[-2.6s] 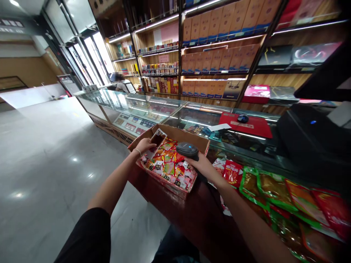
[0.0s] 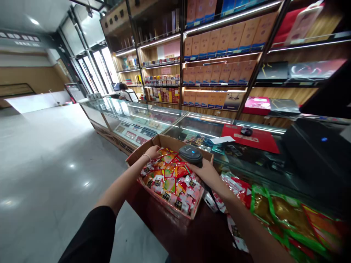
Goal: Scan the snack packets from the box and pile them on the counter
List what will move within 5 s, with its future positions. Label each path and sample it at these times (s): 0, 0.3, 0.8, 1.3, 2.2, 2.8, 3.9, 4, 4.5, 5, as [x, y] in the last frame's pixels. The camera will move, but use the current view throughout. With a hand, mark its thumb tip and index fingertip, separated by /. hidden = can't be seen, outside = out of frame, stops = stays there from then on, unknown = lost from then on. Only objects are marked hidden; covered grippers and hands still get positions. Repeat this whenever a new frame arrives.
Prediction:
black barcode scanner: [191, 155] [184, 155] [184, 155] [224, 173] outside outside [194, 159] [197, 158] [218, 161] [311, 211]
red-edged green and orange snack packet: hidden [165, 153] [164, 150] [185, 152] [261, 239] outside hidden hidden hidden [272, 255]
red-edged green and orange snack packet: hidden hidden hidden hidden hidden hidden hidden hidden [173, 153] [226, 171]
left hand: [160, 154]/[160, 149] [163, 160]/[162, 151] [164, 156]/[162, 154] [186, 161]/[183, 159] [248, 239]/[256, 233] outside [169, 157]/[168, 150] [171, 161]/[169, 154] [175, 157]/[173, 157] [227, 181]/[221, 172]
right hand: [186, 164]/[190, 165] [181, 162]/[184, 163] [182, 163]/[184, 160] [216, 185]/[221, 176] outside outside [188, 168]/[192, 165] [190, 167]/[194, 164] [210, 170]/[212, 168] [290, 221]/[290, 224]

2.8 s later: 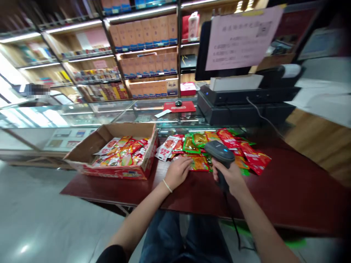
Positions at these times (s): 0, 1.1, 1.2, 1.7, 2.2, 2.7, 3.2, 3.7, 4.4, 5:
black barcode scanner: [220, 153] [131, 124] [133, 122] [141, 114] [181, 115] [210, 143] [204, 149] [204, 148] [198, 133] [131, 125]
red-edged green and orange snack packet: hidden hidden hidden [122, 135] [151, 121] [179, 135] [177, 145] stops
left hand: [190, 167]/[194, 161] [121, 141]/[119, 136] [124, 144]/[122, 139] [125, 137]/[123, 138] [152, 126]/[151, 125] [177, 141]/[176, 141] [176, 149]/[175, 147] [175, 152]/[176, 146] [170, 146]/[174, 139] [108, 143]/[109, 140]
right hand: [211, 160]/[213, 164] [126, 132]/[132, 130] [128, 130]/[134, 129] [136, 120]/[142, 122] [174, 124]/[179, 129] [205, 152]/[208, 150] [200, 157]/[205, 159] [199, 157]/[205, 159] [190, 143]/[197, 149] [126, 134]/[133, 134]

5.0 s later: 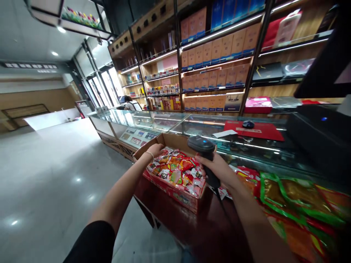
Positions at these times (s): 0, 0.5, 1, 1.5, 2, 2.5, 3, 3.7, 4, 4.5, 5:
black barcode scanner: [202, 146] [204, 144] [224, 143] [306, 169] outside outside outside [254, 158] [238, 161] [243, 159] [260, 156]
white and red snack packet: hidden hidden [176, 142] [229, 152] [265, 171] [246, 173] [256, 183] [248, 185] stops
red-edged green and orange snack packet: hidden hidden hidden hidden hidden hidden hidden hidden hidden [177, 164] [196, 143]
left hand: [164, 151]/[164, 148] [164, 164]/[163, 159] [176, 146]/[174, 147] [230, 158]/[226, 157] [255, 185]/[252, 188] [243, 183]/[247, 178] [257, 195]/[258, 187] [192, 150]/[192, 148] [181, 160]/[180, 154] [177, 165]/[177, 164] [195, 137]/[193, 136]
right hand: [196, 156]/[199, 156] [199, 153]/[201, 155] [216, 153]/[217, 155] [295, 184]/[297, 180] [336, 227]/[339, 232] [345, 227]/outside [339, 225]/[343, 232] [245, 170]/[250, 176] [230, 170]/[235, 178] [234, 168]/[238, 177] [251, 167]/[256, 175]

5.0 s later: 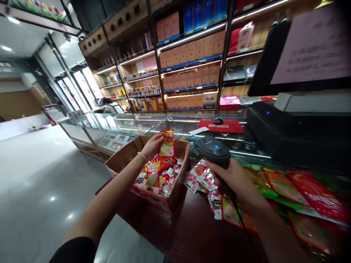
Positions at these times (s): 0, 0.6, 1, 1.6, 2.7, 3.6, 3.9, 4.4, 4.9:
black barcode scanner: [213, 150] [226, 150] [231, 148] [258, 143] [194, 159] [204, 154] [218, 152] outside outside
red-edged green and orange snack packet: [167, 143] [196, 151] [197, 152] [224, 175] hidden hidden hidden hidden hidden
long red snack packet: hidden hidden hidden hidden [165, 162] [174, 148] [186, 152] [335, 176] outside
left hand: [166, 137]/[164, 136] [195, 149]/[194, 143] [196, 151]/[194, 146] [222, 169]/[224, 163] [162, 171]/[163, 164] [176, 146]/[175, 144] [184, 148]/[180, 146] [273, 166]/[272, 163] [292, 181]/[292, 172]
right hand: [205, 161]/[211, 168] [220, 159]/[225, 158] [225, 158]/[233, 162] [252, 154]/[258, 157] [188, 167]/[197, 172] [200, 165]/[204, 163] [215, 166]/[217, 157] outside outside

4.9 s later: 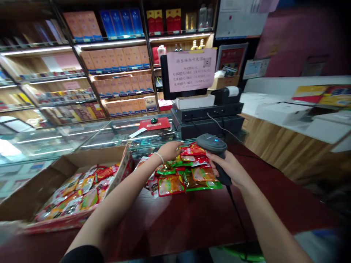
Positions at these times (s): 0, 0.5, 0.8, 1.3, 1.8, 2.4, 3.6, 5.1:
black barcode scanner: [212, 144] [124, 147] [79, 160] [89, 155] [99, 149] [124, 151] [155, 131] [124, 150]
yellow and white snack packet: hidden hidden hidden hidden [72, 159] [99, 143] [155, 166] [155, 166]
left hand: [183, 151]/[184, 145] [87, 159]/[90, 155] [61, 176]/[63, 172] [77, 190]/[74, 185] [70, 157]/[71, 157] [97, 145]/[98, 142] [145, 160]/[147, 157] [94, 155]/[93, 154]
right hand: [205, 153]/[213, 160] [117, 160]/[127, 161] [70, 172]/[87, 173] [81, 168]/[95, 170] [89, 161]/[102, 164] [118, 162]/[130, 164] [150, 141]/[156, 143] [118, 160]/[128, 164]

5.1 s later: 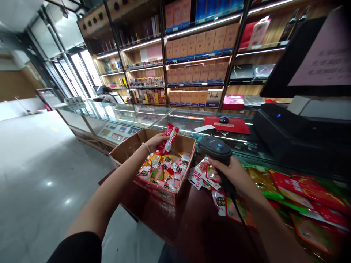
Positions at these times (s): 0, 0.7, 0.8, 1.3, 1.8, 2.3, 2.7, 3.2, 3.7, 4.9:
black barcode scanner: [215, 149] [214, 152] [214, 152] [299, 142] outside outside [278, 138] [182, 138] [180, 140] [210, 154]
long red snack packet: [168, 138] [170, 135] [171, 135] [200, 135] [279, 165] [267, 173] stops
long red snack packet: hidden hidden hidden hidden [161, 151] [161, 151] [161, 151] [161, 151] [163, 150] [179, 146]
left hand: [172, 138]/[171, 137] [173, 137]/[168, 134] [173, 138]/[168, 135] [204, 140]/[197, 133] [266, 164]/[267, 162] [266, 166]/[268, 163] [188, 140]/[189, 137] [161, 150]/[158, 149] [165, 157]/[162, 153] [180, 146]/[180, 142]
right hand: [208, 158]/[214, 166] [207, 164]/[212, 166] [207, 164]/[213, 167] [283, 151]/[285, 158] outside outside [262, 149]/[260, 152] [177, 147]/[184, 153] [175, 147]/[182, 151] [204, 164]/[208, 166]

